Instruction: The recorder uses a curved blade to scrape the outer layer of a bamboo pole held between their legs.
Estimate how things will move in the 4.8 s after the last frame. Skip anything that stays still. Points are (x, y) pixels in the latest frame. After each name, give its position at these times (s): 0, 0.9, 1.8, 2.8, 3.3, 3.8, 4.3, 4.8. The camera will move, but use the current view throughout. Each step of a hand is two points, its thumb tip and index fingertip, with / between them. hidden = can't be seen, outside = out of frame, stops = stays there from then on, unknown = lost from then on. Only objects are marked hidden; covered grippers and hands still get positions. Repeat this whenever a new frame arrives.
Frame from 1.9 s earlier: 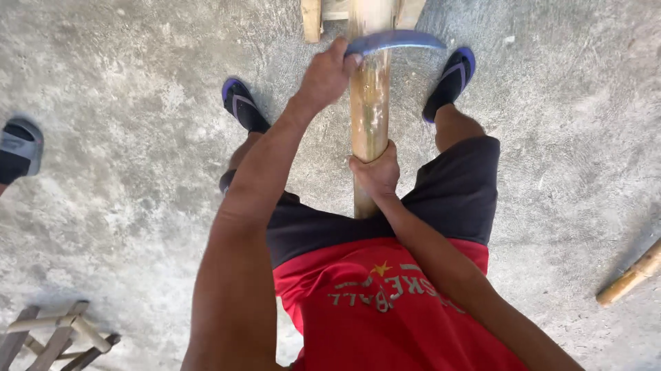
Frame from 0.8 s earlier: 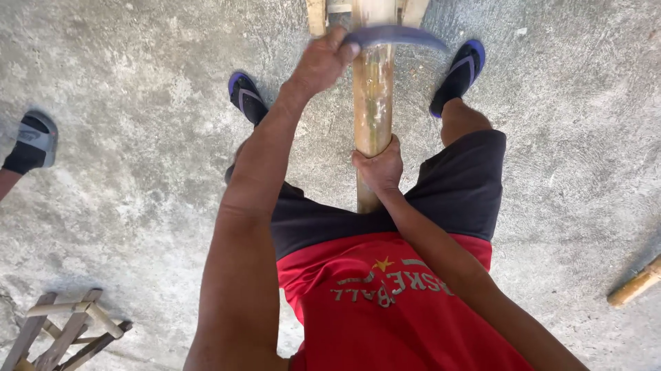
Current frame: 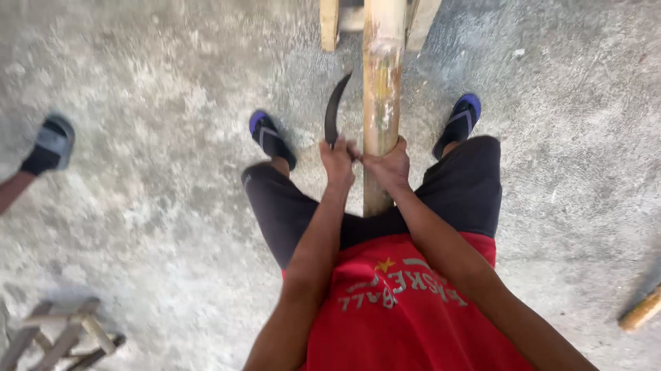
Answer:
curved metal blade: (332, 111) (358, 141) (359, 130) (359, 15) (375, 15) (390, 15) (392, 18) outside
left hand: (344, 139)/(341, 138) (361, 159)/(353, 158) (360, 151)/(352, 149) (353, 22)/(352, 25) (367, 4)/(353, 20) (368, 31)/(364, 36) (363, 34)/(355, 37) (367, 6)/outside
right hand: (354, 147)/(396, 134) (373, 147)/(387, 122) (380, 144)/(378, 118) (360, 136)/(402, 115) (362, 133)/(402, 113) (361, 131)/(399, 112) (421, 5)/outside outside

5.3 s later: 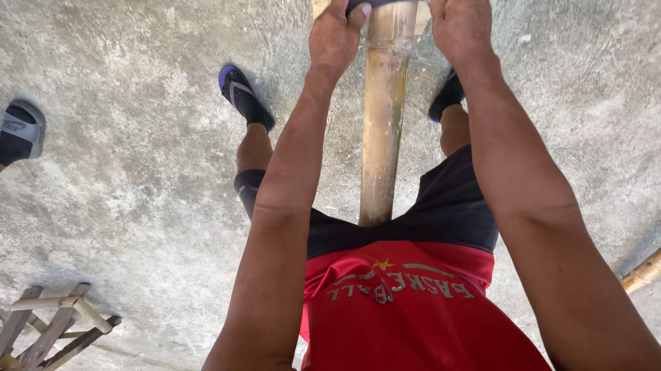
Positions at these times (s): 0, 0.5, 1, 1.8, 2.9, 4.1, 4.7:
curved metal blade: (380, 1) (384, 2) (384, 6) outside (375, 7) (381, 5) (383, 21)
left hand: (366, 14)/(352, 3) (362, 16)/(351, 14) (366, 21)/(352, 6) (355, 16)/(341, 19) (348, 27)/(334, 33) (355, 18)/(340, 22) (354, 38)/(340, 38)
right hand: outside outside/(429, 1) (433, 3)/(437, 13) outside (423, 5)/(423, 15) (426, 6)/(424, 4) (427, 24)/(430, 27)

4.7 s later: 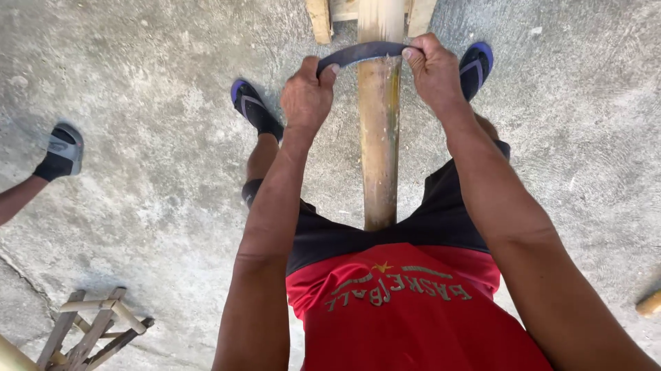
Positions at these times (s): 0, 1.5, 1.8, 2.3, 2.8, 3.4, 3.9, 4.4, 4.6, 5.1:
curved metal blade: (362, 50) (362, 51) (360, 41) (363, 54) (363, 41) (368, 49) (385, 53) (373, 70) stops
thick bamboo pole: (379, 116) (379, 116) (379, 116) (379, 116) (379, 116) (379, 116) (376, 147) (375, 156) stops
left hand: (336, 68)/(324, 70) (335, 65)/(329, 69) (332, 59)/(324, 66) (337, 67)/(326, 68) (334, 58)/(321, 61) (339, 70)/(327, 74) (354, 70)/(340, 67) (359, 82)/(351, 72) (352, 76)/(346, 70) (338, 68)/(335, 68)
right hand: (405, 50)/(409, 52) (407, 48)/(413, 49) (402, 35)/(408, 32) (412, 49)/(416, 55) (410, 34)/(416, 33) (415, 48)/(418, 48) (355, 170)/(391, 150) stops

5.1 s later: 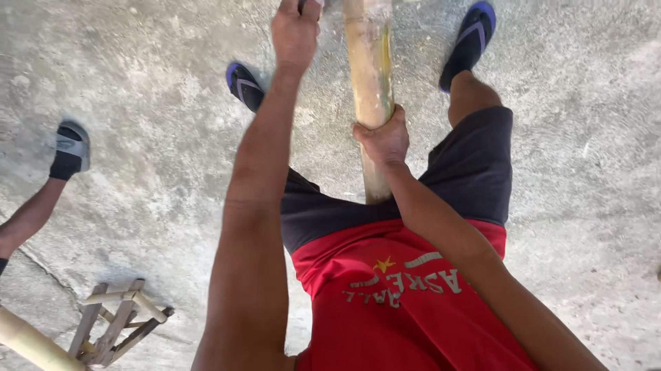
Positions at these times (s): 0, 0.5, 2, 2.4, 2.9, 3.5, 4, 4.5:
curved metal blade: (366, 3) (365, 0) outside outside (361, 2) (373, 6) (386, 8) outside
left hand: (330, 9)/(327, 10) (322, 4)/outside (324, 10)/(325, 16) (343, 6)/outside (352, 17)/(344, 6) (349, 15)/outside (357, 20)/(348, 17) (347, 13)/(347, 8)

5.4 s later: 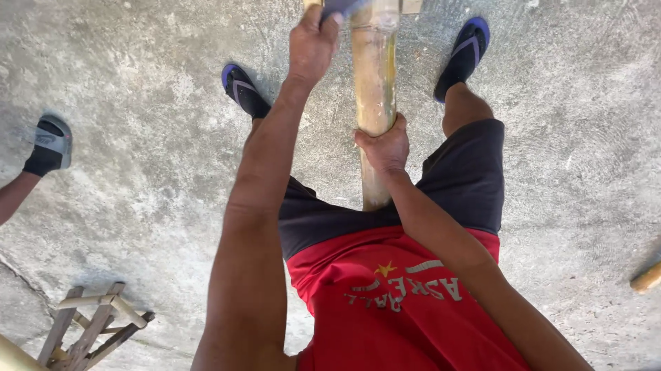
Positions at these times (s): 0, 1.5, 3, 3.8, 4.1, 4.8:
curved metal blade: (345, 4) hidden (349, 13) (352, 101) (358, 104) (342, 95)
left hand: (344, 23)/(341, 32) (326, 5)/(328, 7) (344, 35)/(341, 45) (373, 131)/(372, 119) (387, 137)/(382, 118) (398, 135)/(364, 120)
right hand: (353, 133)/(391, 113) (354, 132)/(395, 111) (358, 129)/(398, 109) (501, 156)/(515, 146) (498, 213)/(492, 205) (485, 211)/(482, 206)

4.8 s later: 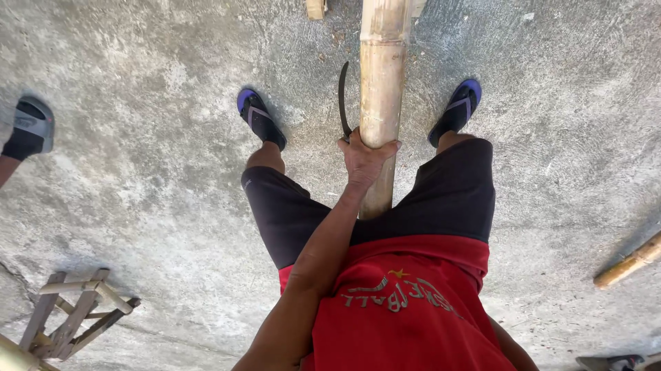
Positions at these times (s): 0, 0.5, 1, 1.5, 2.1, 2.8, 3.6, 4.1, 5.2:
curved metal blade: (342, 101) (340, 99) (338, 94) (341, 91) (337, 111) (349, 112) (287, 66) outside outside
thick bamboo pole: (381, 108) (375, 108) (370, 98) (374, 104) (367, 102) (377, 99) (370, 76) stops
left hand: (400, 145)/(364, 127) (398, 151)/(363, 132) (393, 147)/(355, 127) (397, 142)/(356, 118) (392, 164)/(356, 139) (395, 168)/(359, 142) (299, 102)/(277, 89) outside (338, 14)/(326, 15)
right hand: (482, 219)/(479, 214) (477, 211)/(477, 207) (488, 196)/(484, 193) (459, 146)/(468, 133) (485, 190)/(475, 187) (481, 178)/(475, 179) (509, 106)/(512, 97) outside outside

